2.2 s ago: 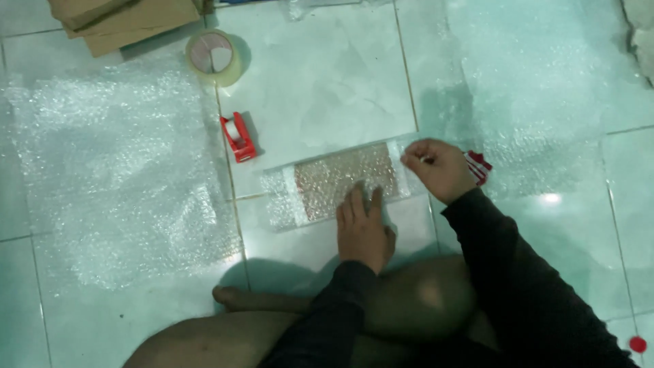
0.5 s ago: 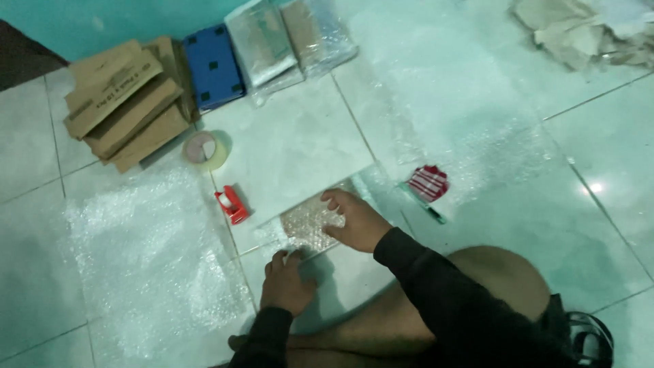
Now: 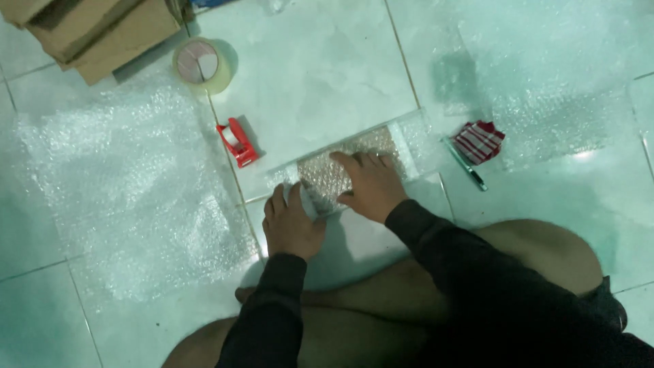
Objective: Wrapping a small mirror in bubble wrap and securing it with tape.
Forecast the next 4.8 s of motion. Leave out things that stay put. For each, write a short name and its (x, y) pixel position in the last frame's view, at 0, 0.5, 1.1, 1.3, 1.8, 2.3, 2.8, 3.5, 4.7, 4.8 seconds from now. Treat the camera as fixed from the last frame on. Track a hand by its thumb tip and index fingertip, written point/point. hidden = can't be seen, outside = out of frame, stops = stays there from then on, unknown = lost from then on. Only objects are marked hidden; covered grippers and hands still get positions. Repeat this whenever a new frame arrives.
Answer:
bubble-wrapped small mirror: (347, 169) (352, 179) stops
left hand: (323, 221)/(298, 186) (304, 208)/(302, 204) (299, 205)/(298, 202) (293, 204)/(294, 195) (292, 206)/(287, 192) stops
right hand: (340, 196)/(336, 154) (340, 188)/(343, 159) (342, 175)/(337, 172) (341, 179)/(338, 173) (325, 193)/(323, 186) (323, 199)/(315, 172) (322, 197)/(314, 173) (324, 197)/(318, 172) (314, 199)/(308, 178) (314, 198)/(308, 176)

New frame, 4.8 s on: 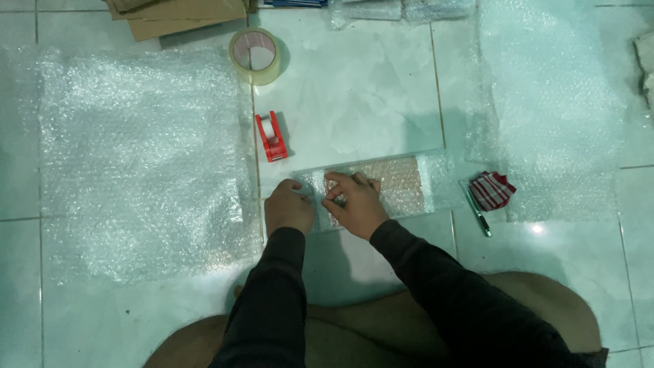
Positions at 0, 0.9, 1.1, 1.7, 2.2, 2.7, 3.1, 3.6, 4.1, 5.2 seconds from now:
bubble-wrapped small mirror: (372, 191) (376, 187) (376, 188) (374, 191) (374, 191) (377, 189) (377, 188) (378, 189) (380, 192) (448, 195)
red tape dispenser: (271, 136) (271, 136) (271, 136) (271, 136) (271, 136) (271, 136) (271, 136) (271, 136) (271, 136) (389, 184)
left hand: (302, 200)/(298, 191) (302, 197)/(297, 187) (301, 196)/(296, 186) (299, 196)/(295, 187) (298, 195)/(296, 187) (299, 195)/(296, 186) (299, 196)/(295, 187) (299, 196)/(294, 186) (298, 195)/(291, 184) (390, 224)/(361, 150)
right hand: (327, 200)/(326, 178) (327, 198)/(326, 174) (328, 198)/(326, 171) (342, 203)/(339, 164) (341, 198)/(338, 167) (340, 196)/(340, 165) (339, 195)/(339, 159) (341, 190)/(348, 139) (335, 175)/(345, 132) (371, 219)/(403, 189)

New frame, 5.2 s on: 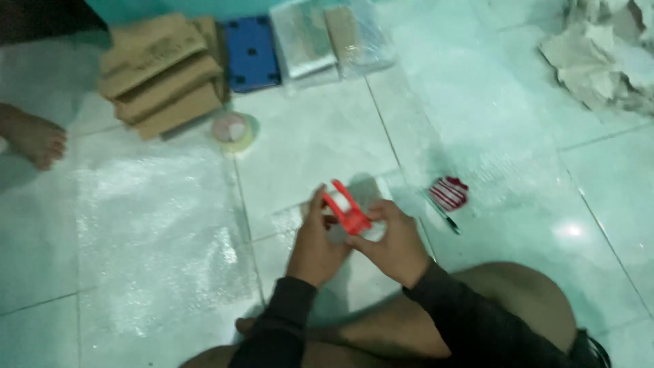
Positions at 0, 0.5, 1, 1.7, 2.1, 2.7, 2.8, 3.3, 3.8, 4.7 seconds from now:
red tape dispenser: (345, 209) (343, 212) (340, 210) (334, 208) (334, 209) (333, 209) (333, 209) (334, 210) (333, 212) (269, 192)
left hand: (355, 241)/(321, 187) (350, 237)/(325, 193) (354, 225)/(325, 191) (343, 234)/(316, 187) (343, 235)/(314, 187) (342, 238)/(313, 189) (341, 237)/(312, 189) (342, 239)/(313, 189) (345, 224)/(312, 195) (283, 207)/(245, 183)
right hand: (344, 242)/(370, 212) (351, 236)/(356, 222) (357, 224)/(354, 226) (353, 228)/(349, 234) (351, 231)/(350, 238) (351, 232)/(349, 238) (351, 232)/(349, 238) (352, 231)/(350, 238) (350, 232)/(351, 235) (459, 170)/(453, 169)

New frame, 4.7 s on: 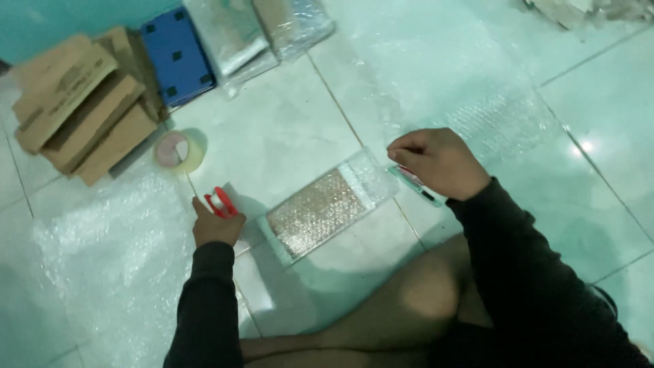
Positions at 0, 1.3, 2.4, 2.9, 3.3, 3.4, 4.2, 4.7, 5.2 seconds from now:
red tape dispenser: (222, 204) (239, 205) stops
left hand: (238, 218)/(196, 199) (383, 244)/(362, 209) (382, 244)/(363, 210) (383, 244)/(363, 211) (383, 245)/(363, 211) (384, 245)/(363, 212) (384, 245)/(363, 212) (383, 244)/(362, 210) (361, 243)/(349, 225)
right hand: (398, 155)/(395, 152) (361, 176)/(358, 175) (360, 191)/(357, 191) (360, 196)/(356, 190) (361, 201)/(353, 185) (361, 202)/(354, 184) (354, 197)/(353, 174) (350, 192)/(357, 157) (334, 210)/(328, 174)

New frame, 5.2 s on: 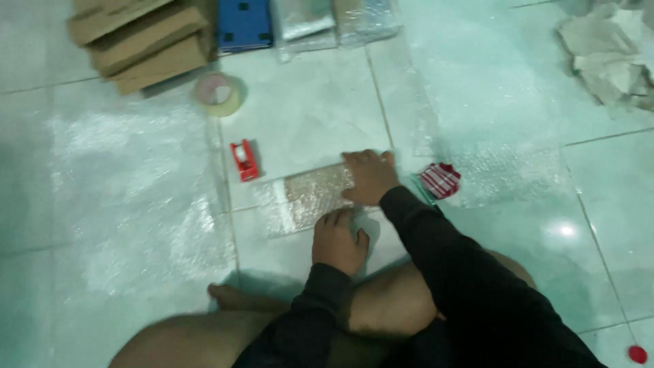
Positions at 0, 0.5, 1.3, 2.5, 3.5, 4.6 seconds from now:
bubble-wrapped small mirror: (326, 194) (319, 176) (313, 214) (308, 233) (349, 195) (344, 192)
red tape dispenser: (244, 160) (244, 160) (244, 160) (244, 160) (244, 160) (296, 198)
left hand: (362, 230)/(352, 211) (274, 235)/(218, 197) (284, 198)/(287, 192) (268, 232)/(265, 238) (322, 230)/(314, 212) (301, 247)/(257, 166)
right hand: (342, 192)/(344, 156) (365, 198)/(356, 181) (329, 204)/(325, 175) (352, 209)/(338, 220) (354, 159)/(365, 146) (324, 222)/(317, 215)

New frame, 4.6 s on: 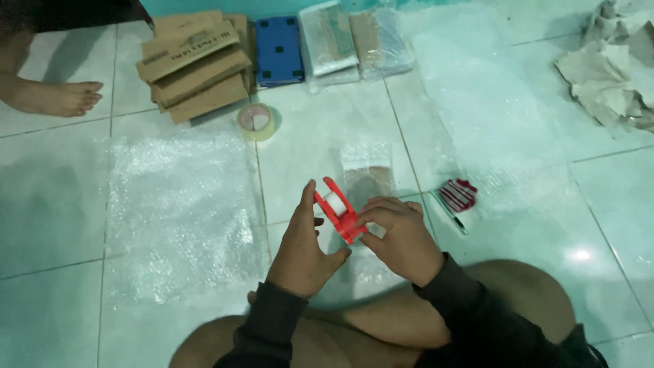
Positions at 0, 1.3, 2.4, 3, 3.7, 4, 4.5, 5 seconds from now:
red tape dispenser: (340, 211) (342, 202) (341, 202) (340, 203) (341, 203) (335, 205) (286, 220) (307, 232)
left hand: (346, 251)/(309, 182) (353, 229)/(312, 185) (352, 230)/(310, 186) (351, 230)/(309, 187) (350, 219)/(316, 187) (348, 219)/(310, 190) (305, 232)/(268, 215) (324, 225)/(284, 207)
right hand: (363, 234)/(356, 227) (356, 230)/(352, 239) (355, 230)/(354, 242) (356, 232)/(355, 243) (353, 234)/(352, 242) (353, 227)/(352, 232) (379, 206)/(403, 183) (383, 209)/(405, 171)

